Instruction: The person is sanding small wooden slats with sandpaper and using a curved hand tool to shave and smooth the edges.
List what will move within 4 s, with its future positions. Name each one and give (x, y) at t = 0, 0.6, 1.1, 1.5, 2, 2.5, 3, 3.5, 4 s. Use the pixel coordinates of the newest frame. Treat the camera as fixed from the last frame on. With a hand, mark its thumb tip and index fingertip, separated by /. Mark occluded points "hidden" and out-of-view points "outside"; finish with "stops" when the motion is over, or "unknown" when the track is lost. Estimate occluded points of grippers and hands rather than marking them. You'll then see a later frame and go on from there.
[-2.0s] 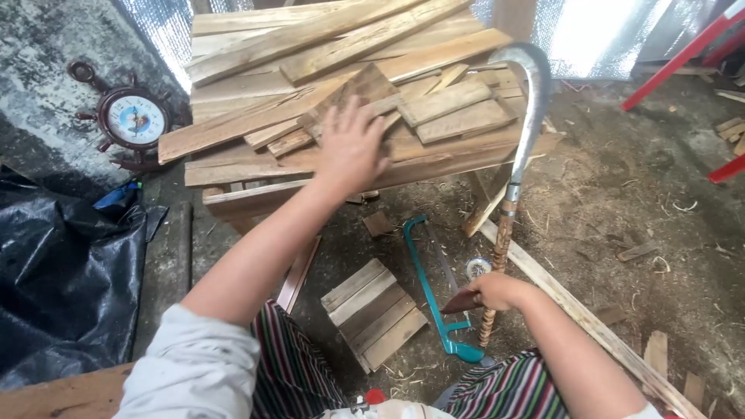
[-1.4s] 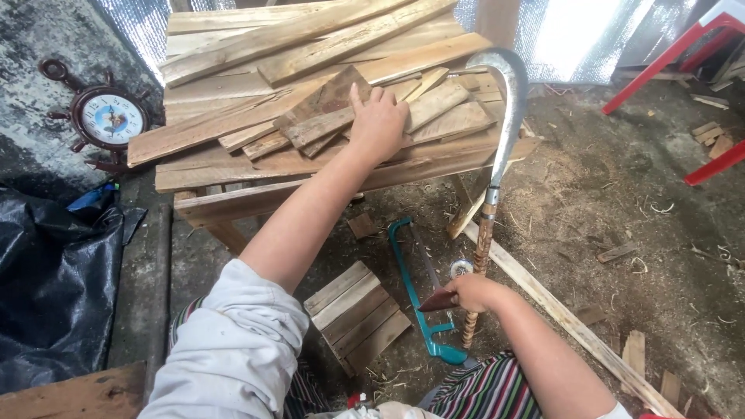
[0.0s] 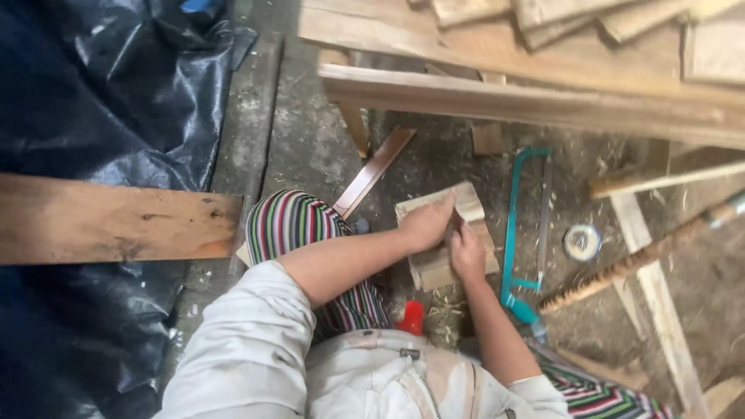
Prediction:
reddish sandpaper with pale backing: (455, 225) (463, 223) (465, 226) (457, 233) (466, 222) (447, 216) (435, 220) (450, 234) (466, 234)
pale wooden slat: (448, 221) (443, 225) (439, 229) (437, 231) (442, 219) (436, 220) (430, 219) (435, 223) (432, 225)
left hand: (443, 221)/(448, 195) (442, 225)/(457, 198) (447, 228)/(449, 215) (428, 221)/(423, 220) (426, 221)/(416, 219) (424, 222)/(413, 226) (412, 228)/(406, 236) (405, 231)/(407, 216) (396, 217)/(395, 209)
right hand: (454, 234)/(459, 224) (459, 233)/(458, 228) (455, 235)/(456, 224) (455, 244)/(454, 245) (459, 234)/(462, 230) (438, 228)/(432, 233) (424, 236)/(429, 248) (435, 245)/(437, 247) (453, 247)/(455, 255)

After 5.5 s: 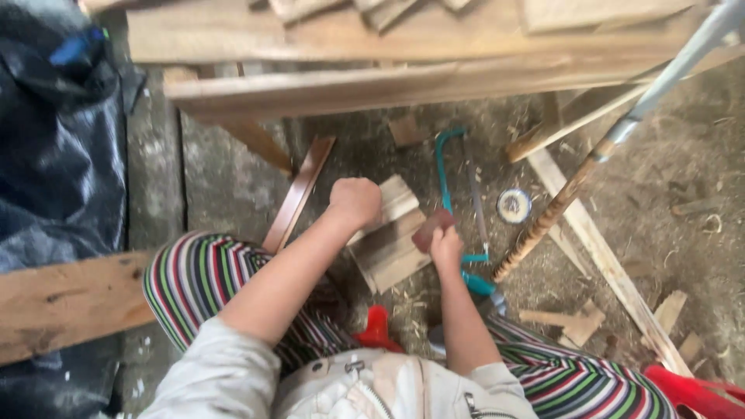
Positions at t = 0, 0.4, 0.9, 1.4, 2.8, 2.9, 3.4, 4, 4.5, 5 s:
reddish sandpaper with pale backing: (433, 229) (426, 226) (424, 225) (422, 222) (444, 212) (470, 212) (375, 214) (388, 220) (395, 221) (396, 221)
pale wooden slat: (363, 227) outside outside outside outside hidden hidden hidden hidden hidden
wide wooden slat: hidden outside outside outside (488, 122) (424, 171) (359, 213) (363, 220) stops
narrow greyish wooden slat: outside outside outside (458, 12) hidden hidden hidden hidden hidden hidden
left hand: (375, 210)/(362, 207) (394, 48)/outside outside (404, 30)/(399, 1) (443, 83)/(426, 92) (393, 137)/(380, 144) (352, 204)/(354, 214) (346, 210)/(348, 209) (353, 211)/(351, 207) (355, 213)/(355, 211)
right hand: (437, 231)/(442, 237) (425, 230)/(428, 232) (423, 230)/(424, 233) (422, 231)/(424, 233) (435, 221)/(437, 225) (463, 209)/(469, 210) (363, 233)/(369, 236) (377, 237)/(378, 224) (393, 229)/(394, 229) (408, 217)/(403, 209)

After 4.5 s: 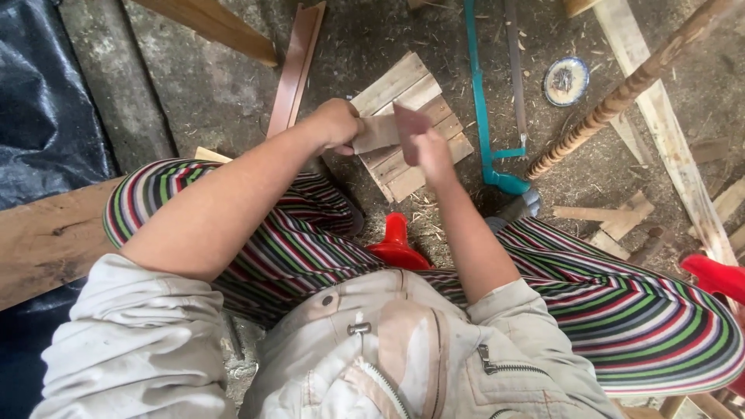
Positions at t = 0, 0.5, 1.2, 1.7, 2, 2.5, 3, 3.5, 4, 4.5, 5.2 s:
reddish sandpaper with pale backing: (411, 129) (413, 132) (419, 133) (386, 137) (400, 136) (397, 133) (401, 134) (405, 133) (423, 142) (374, 140) (376, 141)
left hand: (359, 124)/(357, 118) (362, 127)/(362, 122) (362, 124)/(360, 117) (360, 119)/(363, 119) (354, 117)/(361, 113) (361, 121)/(372, 110) (361, 123)/(373, 114) (362, 131)/(377, 120) (360, 130)/(374, 121) (354, 115)/(366, 109) (351, 115)/(356, 102)
right hand: (410, 140)/(410, 138) (427, 126)/(422, 115) (421, 125)/(424, 106) (370, 157)/(363, 127) (400, 151)/(392, 124) (389, 143)/(377, 119) (382, 148)/(382, 120) (388, 144)/(385, 119) (407, 150)/(407, 127) (380, 155)/(366, 126) (370, 165)/(361, 129)

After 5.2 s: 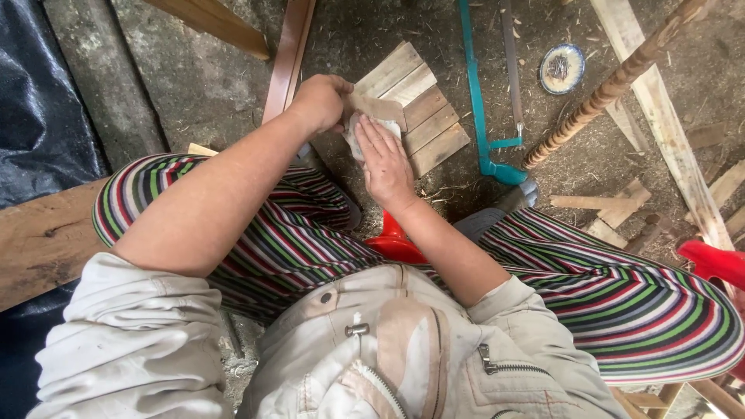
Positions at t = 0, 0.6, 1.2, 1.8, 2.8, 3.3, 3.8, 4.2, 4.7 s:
reddish sandpaper with pale backing: (372, 135) (368, 130) (395, 127) (410, 130) (385, 111) (385, 109) (386, 110) (399, 132) (384, 113)
wide wooden slat: (374, 112) (377, 114) (364, 120) (365, 77) (367, 118) (368, 119) (376, 116) (373, 129) (365, 117)
left hand: (347, 108)/(352, 95) (338, 100)/(349, 93) (343, 104)/(345, 99) (337, 72)/(331, 61) (355, 123)/(358, 112) (357, 122)/(361, 112) (362, 114)/(361, 116) (358, 127)/(352, 97) (358, 119)/(363, 100)
right hand: (367, 159)/(357, 123) (366, 150)/(352, 122) (391, 145)/(380, 118) (395, 121)/(404, 120) (389, 135)/(372, 99) (392, 134)/(372, 98) (396, 136)/(381, 98) (408, 154)/(395, 125) (388, 135)/(376, 105)

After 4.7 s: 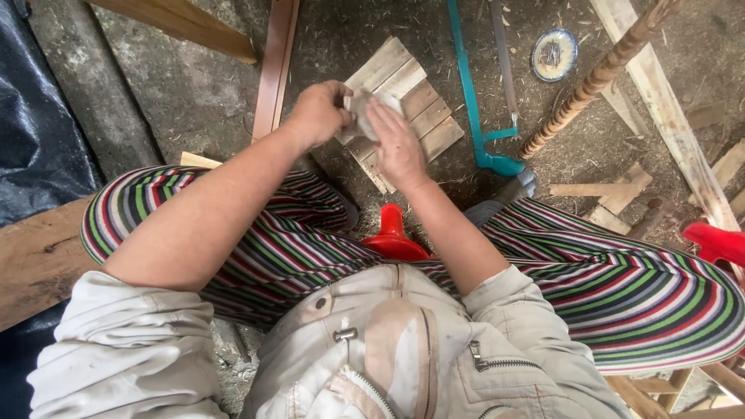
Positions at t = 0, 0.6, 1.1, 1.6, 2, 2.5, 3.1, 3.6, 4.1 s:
reddish sandpaper with pale backing: (375, 114) (405, 116) (399, 125) (404, 91) (397, 90) (439, 52) (474, 79) (445, 92) (439, 93)
wide wooden slat: (355, 120) (369, 120) (364, 117) (394, 59) (413, 29) (405, 45) hidden hidden hidden
left hand: (348, 122)/(352, 102) (350, 123)/(351, 93) (342, 105)/(341, 97) (353, 78)/(356, 53) (353, 63)/(354, 40) (366, 78)/(367, 49) outside unknown
right hand: (380, 136)/(366, 107) (407, 139)/(399, 110) (393, 141)/(386, 116) (391, 108)/(381, 86) (389, 115)/(371, 78) (427, 84)/(415, 37) (475, 93)/(468, 74) (462, 110)/(446, 88) (450, 108)/(434, 85)

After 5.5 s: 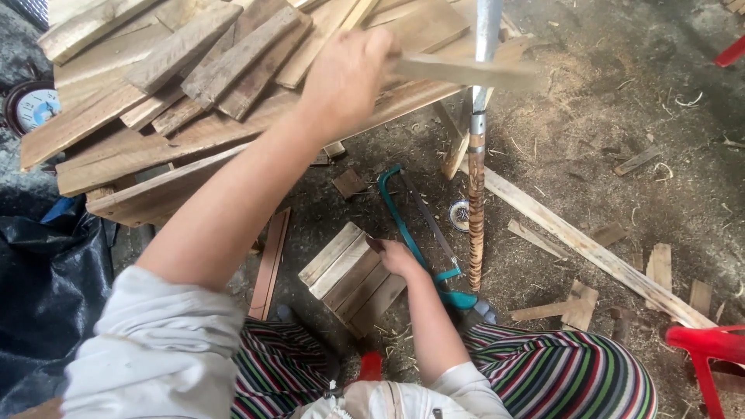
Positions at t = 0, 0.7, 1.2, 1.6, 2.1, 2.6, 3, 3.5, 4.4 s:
reddish sandpaper with pale backing: (375, 244) (382, 236) (363, 252) (360, 249) (346, 244) (340, 244) (347, 250) (348, 250) (341, 240)
narrow greyish wooden slat: (460, 72) (343, 260) (335, 261) (327, 258) (326, 257) (326, 257) (327, 254) (323, 255) (331, 245)
left hand: (397, 65)/(388, 53) (327, 273)/(323, 258) (316, 277)/(317, 259) (309, 269)/(309, 255) (307, 270)/(311, 253) (309, 266)/(316, 252) (311, 260)/(311, 243) (306, 255)/(307, 249) (314, 259)/(318, 257)
right hand: (384, 252)/(372, 243) (380, 241)/(380, 225) (368, 269)/(354, 249) (361, 266)/(349, 245) (344, 254)/(330, 238) (334, 256)/(323, 239) (341, 259)/(328, 242) (334, 249)/(330, 242) (343, 250)/(330, 230)

